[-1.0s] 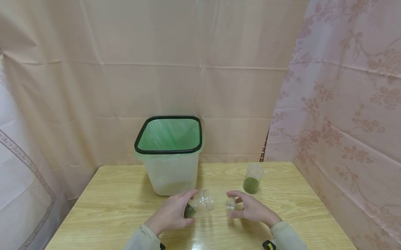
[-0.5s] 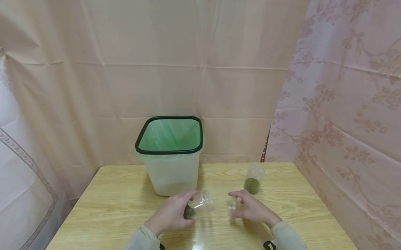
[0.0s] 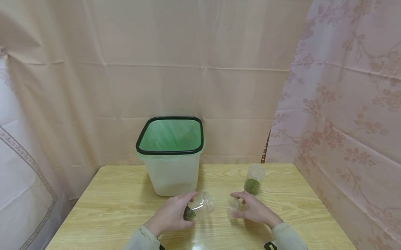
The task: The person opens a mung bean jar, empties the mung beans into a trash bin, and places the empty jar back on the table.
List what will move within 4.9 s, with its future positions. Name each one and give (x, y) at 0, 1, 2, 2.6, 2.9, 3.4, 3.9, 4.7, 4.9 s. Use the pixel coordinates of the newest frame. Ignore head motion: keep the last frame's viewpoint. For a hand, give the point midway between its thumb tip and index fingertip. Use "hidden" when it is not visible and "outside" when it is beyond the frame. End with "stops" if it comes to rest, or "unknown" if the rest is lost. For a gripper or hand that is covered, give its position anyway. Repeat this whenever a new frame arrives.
right hand: (232, 205) (233, 206) (235, 207) (236, 210) stops

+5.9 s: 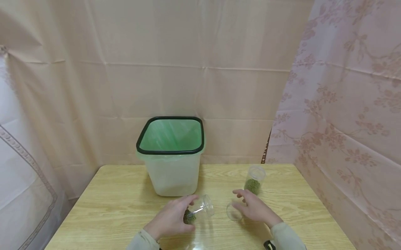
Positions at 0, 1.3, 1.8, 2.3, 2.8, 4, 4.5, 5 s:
clear plastic jar: (198, 209) (195, 198) (193, 187) (190, 174) (186, 164) (165, 139) (151, 130) (146, 129)
left hand: (198, 211) (193, 199) (191, 189) (189, 174) (185, 166) (163, 140) (150, 133) (144, 131)
right hand: (233, 197) (224, 179) (222, 173) (218, 165) (213, 158) (204, 141) (203, 139) (200, 141)

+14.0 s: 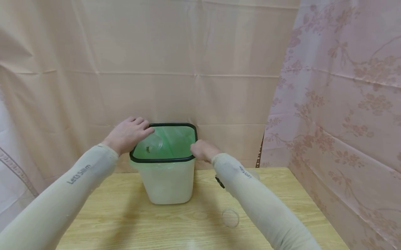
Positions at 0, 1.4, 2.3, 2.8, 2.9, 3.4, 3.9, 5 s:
clear plastic jar: (148, 140) (149, 143) (150, 143) (150, 143) (150, 143) (145, 141) (141, 140) (134, 139)
left hand: (145, 134) (146, 136) (147, 136) (146, 136) (146, 136) (143, 137) (141, 134) (136, 135)

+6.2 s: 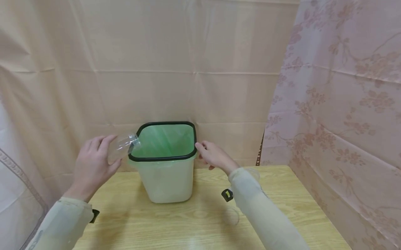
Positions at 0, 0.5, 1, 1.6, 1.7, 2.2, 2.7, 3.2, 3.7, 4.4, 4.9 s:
clear plastic jar: (122, 148) (118, 157) (115, 171) (132, 192) (137, 194) (152, 207) (157, 208) (159, 211) (164, 220) (169, 224) (171, 224)
left hand: (119, 148) (115, 157) (117, 172) (135, 193) (140, 196) (156, 209) (160, 210) (163, 210) (169, 221) (174, 225) (174, 222)
right hand: (197, 148) (203, 155) (206, 162) (214, 177) (214, 180) (218, 189) (218, 202) (221, 209) (219, 204) (216, 201) (218, 198)

